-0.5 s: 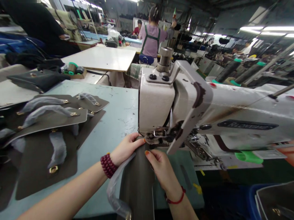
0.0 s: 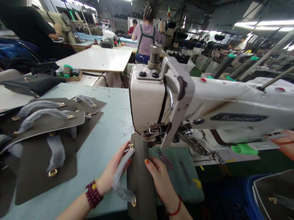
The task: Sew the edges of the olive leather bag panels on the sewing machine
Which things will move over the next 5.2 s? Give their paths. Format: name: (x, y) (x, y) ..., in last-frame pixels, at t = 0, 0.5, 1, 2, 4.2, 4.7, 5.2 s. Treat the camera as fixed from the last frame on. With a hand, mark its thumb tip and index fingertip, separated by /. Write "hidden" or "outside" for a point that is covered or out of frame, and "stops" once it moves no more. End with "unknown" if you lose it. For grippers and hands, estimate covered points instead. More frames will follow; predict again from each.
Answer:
olive leather panel with wrapped handle: (140, 177) (140, 185) (139, 175) (136, 155) (125, 145) (124, 146) (129, 149)
left hand: (131, 157)/(131, 141) (143, 158)/(146, 154) (142, 148)/(146, 143) (138, 139)/(142, 135) unknown
right hand: (145, 159)/(142, 165) (146, 167)/(143, 178) (146, 156)/(144, 167) (148, 141)/(147, 151) (142, 140)/(137, 149) (138, 141)/(133, 152) (140, 144)/(137, 154)

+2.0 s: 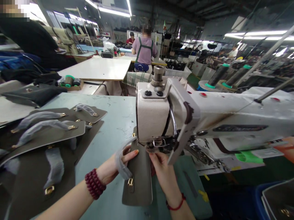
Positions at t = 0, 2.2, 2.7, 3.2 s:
olive leather panel with wrapped handle: (139, 168) (127, 157) (126, 158) (131, 162)
right hand: (150, 151)/(149, 163) (144, 151)/(139, 160) (140, 152)/(135, 164) (142, 156)/(140, 166)

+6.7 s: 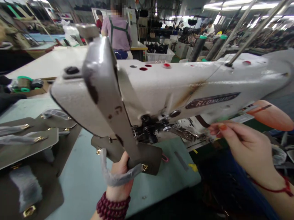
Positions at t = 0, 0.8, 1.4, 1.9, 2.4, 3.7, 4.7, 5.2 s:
olive leather panel with wrapped handle: hidden (128, 153) (126, 152) (127, 155) (119, 156) (121, 156) (112, 147) (107, 150)
right hand: (221, 127)/(214, 128) (145, 144)/(143, 149) (143, 145)/(142, 152) (137, 148)/(137, 155) (133, 159)/(138, 169) (134, 159)/(135, 172) (132, 155)/(131, 164) (136, 156)/(138, 168)

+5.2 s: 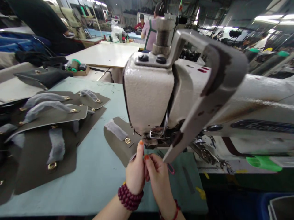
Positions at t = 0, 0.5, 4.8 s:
olive leather panel with wrapped handle: (122, 139) (124, 139) (109, 162)
right hand: (146, 156)/(145, 169) (141, 144)/(142, 159) (137, 140)/(129, 149)

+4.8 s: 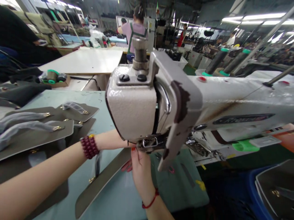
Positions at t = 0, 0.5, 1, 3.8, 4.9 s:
olive leather panel with wrapped handle: (106, 176) (110, 186) (137, 196) hidden (121, 144)
olive leather panel with wrapped handle: (34, 134) (34, 134) (34, 134) hidden outside
right hand: (133, 147)/(126, 157) (134, 148)/(131, 163) (141, 154)/(144, 166) unknown

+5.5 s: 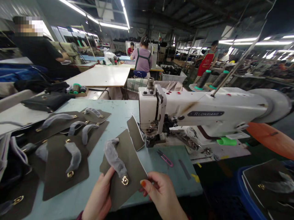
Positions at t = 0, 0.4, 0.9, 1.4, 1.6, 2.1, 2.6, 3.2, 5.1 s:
olive leather panel with wrapped handle: (136, 133) (136, 133) hidden hidden hidden hidden hidden hidden (98, 118)
olive leather panel with wrapped handle: (122, 168) (125, 150) (133, 137) (132, 137) (132, 135) (132, 135) (132, 136) (126, 135) (125, 152)
pink thread snips: (165, 158) (165, 158) (165, 158) (165, 158) (165, 158) (165, 158) (165, 158) (165, 158) (140, 141)
left hand: (118, 166)/(119, 160) (126, 154)/(125, 148) (133, 135)/(134, 134) (133, 137)/(135, 139) (136, 141)/(131, 150) (136, 140)/(130, 149) (136, 138)/(126, 147) (136, 141)/(129, 155) (114, 125)/(107, 140)
right hand: (142, 179)/(141, 188) (146, 154)/(147, 170) (148, 142)/(143, 152) (148, 141)/(144, 153) (146, 143)/(143, 154) (146, 142)/(140, 153) (144, 140)/(136, 151) (143, 141)/(138, 152) (142, 145)/(142, 146)

